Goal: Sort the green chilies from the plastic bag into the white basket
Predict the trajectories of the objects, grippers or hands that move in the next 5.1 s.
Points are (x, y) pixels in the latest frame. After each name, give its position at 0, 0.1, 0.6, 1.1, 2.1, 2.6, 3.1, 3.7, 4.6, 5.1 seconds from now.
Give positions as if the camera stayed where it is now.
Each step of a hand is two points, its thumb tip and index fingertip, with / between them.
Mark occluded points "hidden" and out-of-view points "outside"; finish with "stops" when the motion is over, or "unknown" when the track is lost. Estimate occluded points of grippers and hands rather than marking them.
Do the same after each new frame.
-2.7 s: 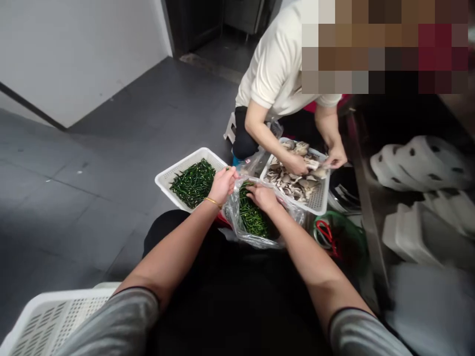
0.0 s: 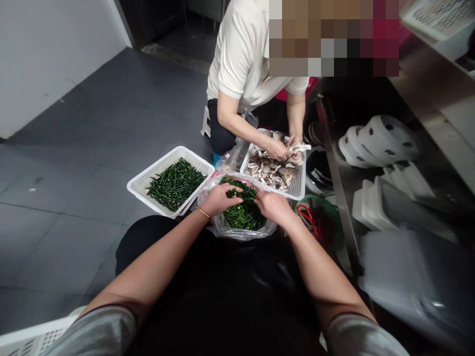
handful of green chilies: (232, 194) (236, 196) (236, 197) (234, 199) (217, 191) (219, 189) (227, 190) (235, 195) (218, 190) (234, 195)
left hand: (242, 200)/(242, 191) (245, 204)/(243, 195) (248, 204)/(240, 207) (245, 209)/(239, 207) (228, 182)/(224, 190) (235, 189)/(227, 188) (240, 195)/(236, 194) (244, 199)/(241, 200) (232, 186)/(225, 186) (247, 201)/(238, 198)
right hand: (256, 200)/(258, 201) (253, 199)/(256, 203) (251, 188)/(255, 194) (240, 196)/(240, 204) (257, 201)/(259, 199) (252, 201)/(254, 201) (254, 201)/(255, 200) (252, 186)/(248, 190) (237, 203)/(242, 200) (246, 190)/(249, 194)

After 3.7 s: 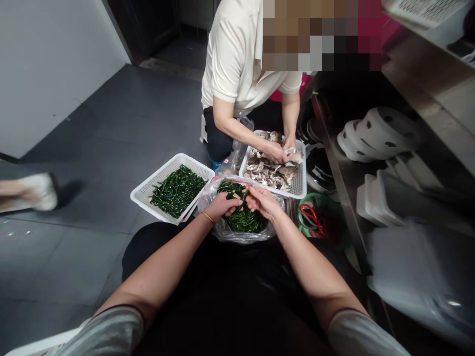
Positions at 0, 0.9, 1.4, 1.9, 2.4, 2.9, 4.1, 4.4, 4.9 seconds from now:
handful of green chilies: (233, 199) (215, 195) (231, 199) (215, 190) (229, 204) (217, 192) (235, 202) (232, 202) (229, 209)
left hand: (243, 202)/(240, 203) (228, 190)/(222, 191) (244, 204)/(235, 202) (229, 190)/(223, 190) (239, 215)/(239, 211) (231, 193)/(226, 192) (243, 213)/(240, 204) (244, 210)/(243, 201) (240, 200)/(234, 196)
right hand: (248, 189)/(246, 193) (237, 207)/(242, 204) (243, 193)/(247, 197) (238, 197)/(239, 196) (250, 197)/(250, 200) (241, 193)/(242, 191) (245, 203)/(252, 209) (255, 193)/(254, 194) (231, 206)/(237, 212)

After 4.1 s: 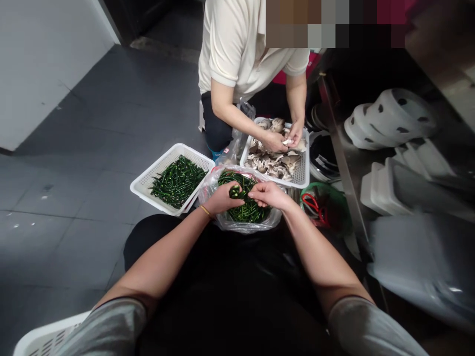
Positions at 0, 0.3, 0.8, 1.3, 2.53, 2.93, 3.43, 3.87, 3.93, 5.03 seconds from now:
handful of green chilies: (236, 193) (233, 192) (229, 199) (224, 186) (187, 172) hidden hidden hidden hidden hidden
handful of green chilies: hidden hidden hidden hidden hidden hidden (236, 195) (236, 194) (234, 194) (228, 189)
left hand: (244, 203)/(240, 194) (245, 201)/(244, 192) (241, 190)/(235, 186) (237, 185)/(233, 182) (202, 167)/(194, 163) (170, 158)/(160, 155) (244, 187)/(243, 189) (243, 187)/(235, 191) (243, 187)/(234, 192) (236, 181)/(239, 186)
right hand: (246, 194)/(253, 199) (257, 183)/(256, 184) (231, 197)/(238, 202) (232, 218)/(238, 220) (238, 181)/(241, 179) (243, 185)/(245, 184) (240, 196)/(241, 203) (239, 196)/(244, 199) (237, 200)/(243, 201) (253, 179)/(253, 192)

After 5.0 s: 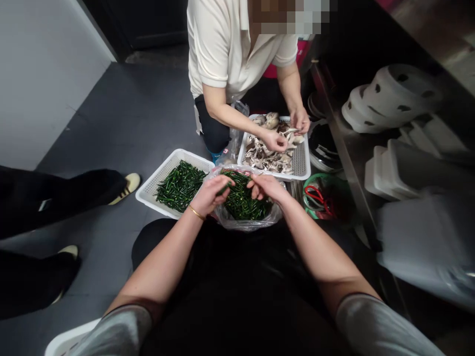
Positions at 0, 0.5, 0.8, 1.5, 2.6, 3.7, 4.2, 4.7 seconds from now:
handful of green chilies: (223, 189) (228, 196) (228, 195) (216, 190) (208, 182) (216, 187) (221, 183) (203, 186)
left hand: (230, 180)/(234, 185) (236, 187)/(234, 194) (243, 192)/(238, 197) (229, 182)/(225, 188) (222, 179)/(215, 180) (225, 181)/(221, 188) (233, 188)/(227, 185) (210, 176)/(207, 177)
right hand: (248, 176)/(251, 190) (252, 203)/(257, 211) (235, 206)/(242, 212) (239, 191)/(245, 188) (238, 174)/(239, 177) (231, 176)/(234, 181) (229, 178)/(235, 183) (224, 188)/(226, 189)

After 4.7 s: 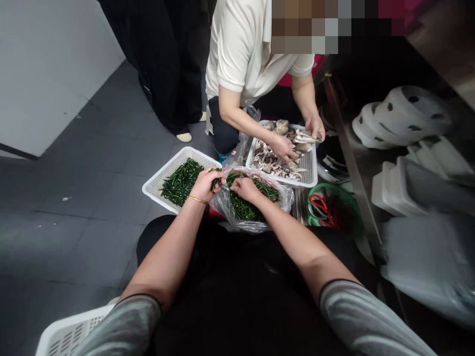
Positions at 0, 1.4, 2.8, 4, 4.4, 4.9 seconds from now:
handful of green chilies: (217, 184) (237, 183) (241, 186) (233, 189) (239, 187) (229, 191)
left hand: (225, 175)/(221, 176) (249, 186)/(247, 183) (246, 193)/(243, 192) (244, 187)/(245, 185) (251, 190)/(246, 190) (241, 181)/(238, 187)
right hand: (232, 188)/(234, 190) (261, 185)/(257, 188) (250, 185)/(252, 188) (255, 184)/(257, 183) (254, 177)/(251, 183) (247, 206)/(248, 203)

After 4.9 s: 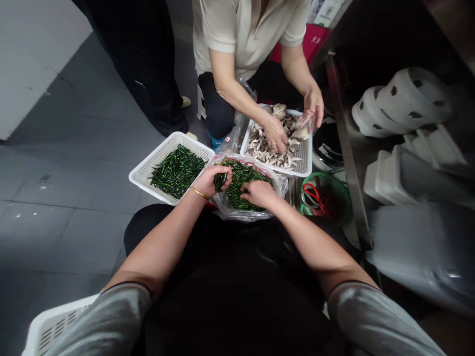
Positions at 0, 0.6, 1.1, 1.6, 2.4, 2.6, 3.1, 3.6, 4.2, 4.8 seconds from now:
handful of green chilies: (220, 180) (229, 172) (232, 177) (231, 187) hidden hidden hidden hidden hidden hidden
left hand: (233, 170)/(230, 176) (243, 175)/(239, 173) (246, 181)/(242, 178) (242, 178)/(238, 181) (171, 139)/(163, 137) (181, 136)/(178, 138) (235, 171)/(230, 172) (222, 174)/(223, 171) (233, 178)/(231, 168) (233, 168)/(232, 167)
right hand: (240, 196)/(241, 192) (246, 193)/(251, 194) (246, 189)/(252, 193) (237, 196)/(246, 207) (260, 186)/(261, 187) (263, 187)/(267, 188) (256, 183)/(254, 183) (240, 186)/(237, 179) (251, 184)/(245, 177) (253, 186)/(253, 184)

